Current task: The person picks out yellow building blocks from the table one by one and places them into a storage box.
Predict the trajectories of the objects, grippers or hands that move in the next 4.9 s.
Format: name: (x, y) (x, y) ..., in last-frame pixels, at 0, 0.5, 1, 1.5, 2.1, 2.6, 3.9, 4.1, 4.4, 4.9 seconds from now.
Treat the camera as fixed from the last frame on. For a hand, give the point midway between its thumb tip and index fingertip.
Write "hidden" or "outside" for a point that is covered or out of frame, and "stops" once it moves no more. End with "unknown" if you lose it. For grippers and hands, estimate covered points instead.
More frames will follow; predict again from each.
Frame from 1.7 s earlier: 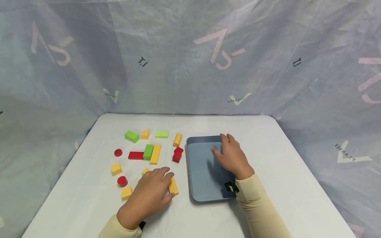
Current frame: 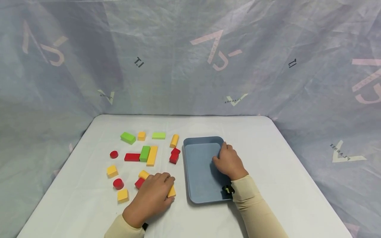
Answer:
short yellow rectangular block: (172, 191) (173, 192) (175, 192) (177, 189) (183, 184) (190, 182) (199, 177) (200, 178) (202, 181) (204, 180)
left hand: (174, 191) (173, 194) (175, 193) (179, 189) (183, 182) (190, 181) (199, 175) (199, 177) (201, 179) (203, 177)

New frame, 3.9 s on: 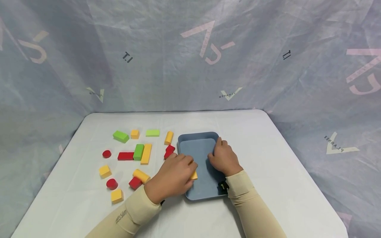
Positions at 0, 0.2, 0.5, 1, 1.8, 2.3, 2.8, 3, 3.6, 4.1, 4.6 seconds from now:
left hand: (193, 173) (194, 175) (196, 176) (198, 175) (197, 178) (196, 179) (196, 179) (196, 177) (182, 163) (167, 159) (157, 156)

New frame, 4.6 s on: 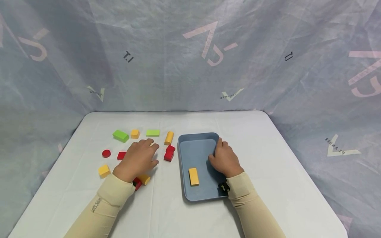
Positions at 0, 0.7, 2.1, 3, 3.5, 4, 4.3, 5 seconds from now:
long yellow rectangular block: hidden hidden (148, 161) (149, 164) (150, 164) (153, 163) (156, 162) (164, 160)
left hand: (157, 156) (151, 158) (149, 159) (150, 165) (150, 165) (154, 165) (157, 163) (166, 159)

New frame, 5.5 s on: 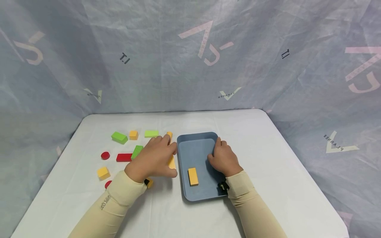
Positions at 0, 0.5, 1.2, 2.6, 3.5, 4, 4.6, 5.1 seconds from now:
long yellow rectangular block: (172, 162) (179, 170) (185, 174) (196, 181) (202, 184) (203, 183) stops
left hand: (172, 163) (179, 170) (183, 173) (195, 179) (203, 181) stops

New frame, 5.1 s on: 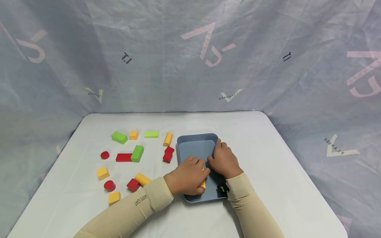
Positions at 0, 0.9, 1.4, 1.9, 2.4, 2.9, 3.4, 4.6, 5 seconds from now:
left hand: (204, 180) (204, 180) (202, 181) (197, 178) (189, 176) (178, 175) (170, 177) (159, 179) (154, 179)

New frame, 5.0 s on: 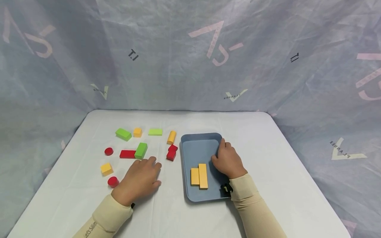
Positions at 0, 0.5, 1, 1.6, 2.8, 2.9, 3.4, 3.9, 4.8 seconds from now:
yellow cylinder block: hidden (154, 179) (152, 179) (152, 177) (158, 169) (159, 169) (161, 164) (165, 159) (175, 156)
left hand: (158, 177) (155, 177) (152, 179) (152, 177) (160, 174) (160, 176) (162, 172) (165, 166) (172, 162)

